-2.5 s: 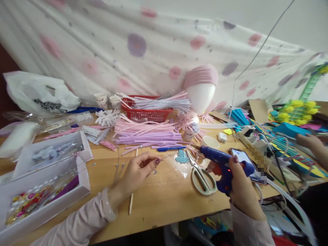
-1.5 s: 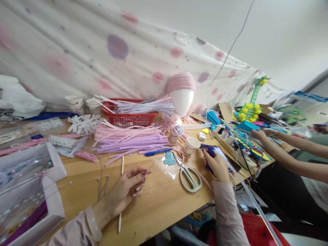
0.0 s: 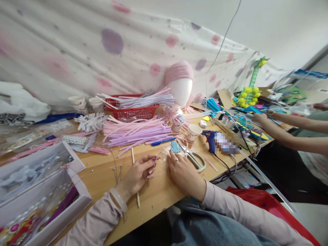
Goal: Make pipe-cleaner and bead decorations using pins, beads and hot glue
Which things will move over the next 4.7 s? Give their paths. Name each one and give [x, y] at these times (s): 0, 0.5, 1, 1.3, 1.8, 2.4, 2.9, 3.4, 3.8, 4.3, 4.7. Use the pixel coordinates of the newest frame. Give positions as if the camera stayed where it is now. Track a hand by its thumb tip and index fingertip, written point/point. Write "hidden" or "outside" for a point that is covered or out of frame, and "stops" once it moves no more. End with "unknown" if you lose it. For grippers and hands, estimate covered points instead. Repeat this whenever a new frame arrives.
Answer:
clear sheet of blue beads: [175, 148] [175, 144] [174, 153] [173, 159] [173, 159] hidden hidden hidden hidden [155, 157] [155, 157]
thin wire pin: [159, 154] [159, 156] [160, 156] [161, 155] [160, 156] [147, 151] [148, 150] [151, 152] [147, 149] [144, 149] [150, 152]
left hand: [158, 160]/[158, 160] [159, 161]/[158, 161] [160, 164]/[159, 162] [160, 164]/[159, 161] [159, 163]/[159, 160] [150, 151]/[148, 147] [150, 150]/[150, 149] [153, 153]/[151, 151] [150, 150]/[147, 148] [148, 149]/[145, 146] [153, 152]/[151, 151]
right hand: [172, 166]/[167, 159] [173, 154]/[172, 156] [180, 151]/[179, 156] [181, 143]/[177, 144] [188, 140]/[181, 140] [163, 154]/[162, 160] [157, 154]/[158, 160] unknown

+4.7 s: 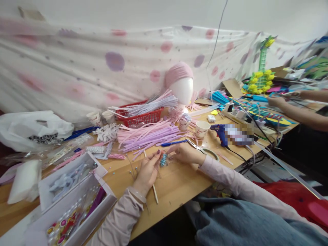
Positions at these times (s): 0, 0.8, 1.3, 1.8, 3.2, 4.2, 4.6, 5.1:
thin wire pin: [161, 152] [162, 153] [162, 153] [164, 151] [174, 157] [176, 161] stops
left hand: [163, 152]/[161, 151] [163, 152]/[162, 152] [163, 151]/[162, 152] [164, 152]/[165, 153] [175, 159]/[177, 164] [178, 162]/[179, 167] stops
right hand: [171, 157]/[167, 155] [173, 153]/[173, 155] [186, 124]/[187, 127] [178, 140]/[177, 139] [184, 145]/[184, 146] [185, 150]/[185, 152] stops

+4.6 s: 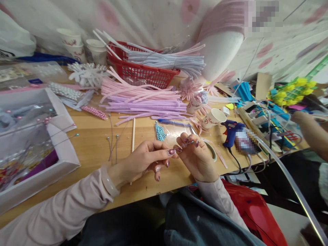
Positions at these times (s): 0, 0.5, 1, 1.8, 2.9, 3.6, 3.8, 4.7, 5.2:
wooden stick: [133, 149] [133, 149] [133, 149] [133, 149] [133, 149] [151, 148] [156, 147] [157, 116] [160, 118]
thin wire pin: [176, 150] [176, 150] [175, 149] [176, 148] [181, 145] [153, 121] [156, 123] [161, 133] [159, 134]
left hand: [178, 154]/[176, 158] [177, 154]/[174, 159] [176, 152]/[176, 157] [175, 153]/[171, 158] [178, 151]/[175, 157] [154, 123]/[154, 129] [156, 126]/[157, 131] [161, 136]/[161, 141] [158, 137]/[158, 143]
right hand: [195, 142]/[191, 141] [194, 143]/[191, 141] [194, 142]/[190, 141] [190, 144]/[189, 144] [225, 133]/[223, 158] [148, 154]/[147, 159] [162, 151]/[160, 155] [188, 137]/[184, 133] [192, 137]/[186, 133]

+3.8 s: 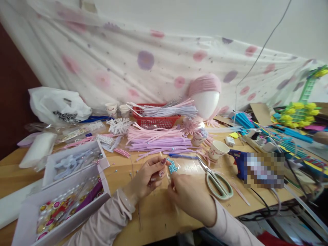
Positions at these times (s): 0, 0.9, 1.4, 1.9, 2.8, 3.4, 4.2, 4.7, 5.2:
wooden stick: [169, 179] [167, 155] [169, 156] [171, 157] [174, 159] [175, 161] [174, 164] [175, 166] [176, 168]
thin wire pin: [167, 159] [171, 167] [170, 167] [169, 167] [170, 168] [170, 169] [170, 170] stops
left hand: [167, 161]/[168, 165] [172, 168]/[172, 173] [170, 170]/[170, 175] [169, 169]/[168, 175] [168, 170]/[167, 176] [168, 171]/[167, 177] [170, 174]/[170, 180] stops
right hand: [175, 184]/[174, 188] [192, 168]/[188, 165] [195, 169]/[189, 165] [195, 169]/[191, 165] [198, 170]/[194, 168] [199, 172]/[195, 167] [200, 170]/[196, 169] [201, 170]/[197, 169] [202, 170]/[198, 171]

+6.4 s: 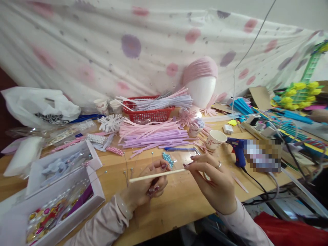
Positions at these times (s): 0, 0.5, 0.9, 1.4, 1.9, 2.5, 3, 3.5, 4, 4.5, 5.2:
wooden stick: [159, 175] [205, 138] [206, 143] [210, 147] [203, 150] [194, 149] [196, 145] [190, 144] [198, 140] stops
thin wire pin: [165, 166] [154, 159] [145, 164] [146, 170] [147, 176] [147, 176] [147, 176] [147, 176] [147, 176] [147, 176] hidden
bunch of bead-tipped wire pins: [128, 176] [128, 176] [128, 176] [128, 176] [128, 176] [128, 176] [128, 176] [128, 188] [128, 183] [131, 185] [130, 186]
left hand: [168, 167]/[167, 171] [159, 162]/[155, 158] [149, 166]/[140, 148] [147, 174]/[138, 153] [186, 188]/[191, 181] [192, 209]/[198, 192] [130, 194]/[130, 191] [125, 204]/[126, 207] [131, 191]/[122, 185] [121, 200]/[125, 203] [119, 204]/[125, 207]
right hand: [192, 166]/[187, 170] [201, 158]/[192, 160] [200, 163]/[192, 168] [202, 165]/[190, 171] [199, 169]/[193, 176] [201, 168]/[198, 168] [204, 165]/[202, 164] [202, 163]/[200, 163] [205, 162]/[204, 163] stops

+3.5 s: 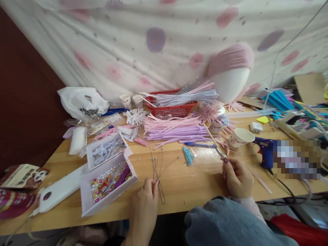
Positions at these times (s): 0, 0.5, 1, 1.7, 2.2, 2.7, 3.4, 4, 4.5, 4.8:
wooden stick: [215, 143] [226, 140] [226, 141] [225, 139] [217, 144] [219, 146] [201, 158] [198, 152] [198, 158] [202, 165]
bunch of bead-tipped wire pins: [156, 174] [155, 170] [157, 172] [156, 173] [157, 170] [159, 170] [158, 171] [155, 168] [153, 165] [146, 159]
left hand: [153, 185]/[154, 187] [157, 176]/[149, 170] [149, 182]/[152, 185] [149, 185]/[152, 188] [149, 180]/[151, 183] [143, 184]/[149, 184] [149, 181]/[150, 184] [146, 178]/[153, 176] [148, 174]/[152, 173] [145, 170]/[147, 166]
right hand: [225, 161]/[222, 161] [228, 161]/[227, 161] [228, 161]/[225, 160] [228, 161]/[225, 160] [224, 163]/[222, 162] [225, 163]/[222, 162] [209, 165]/[206, 166] [207, 158]/[204, 157] [206, 154]/[205, 151] [165, 161]/[168, 160]

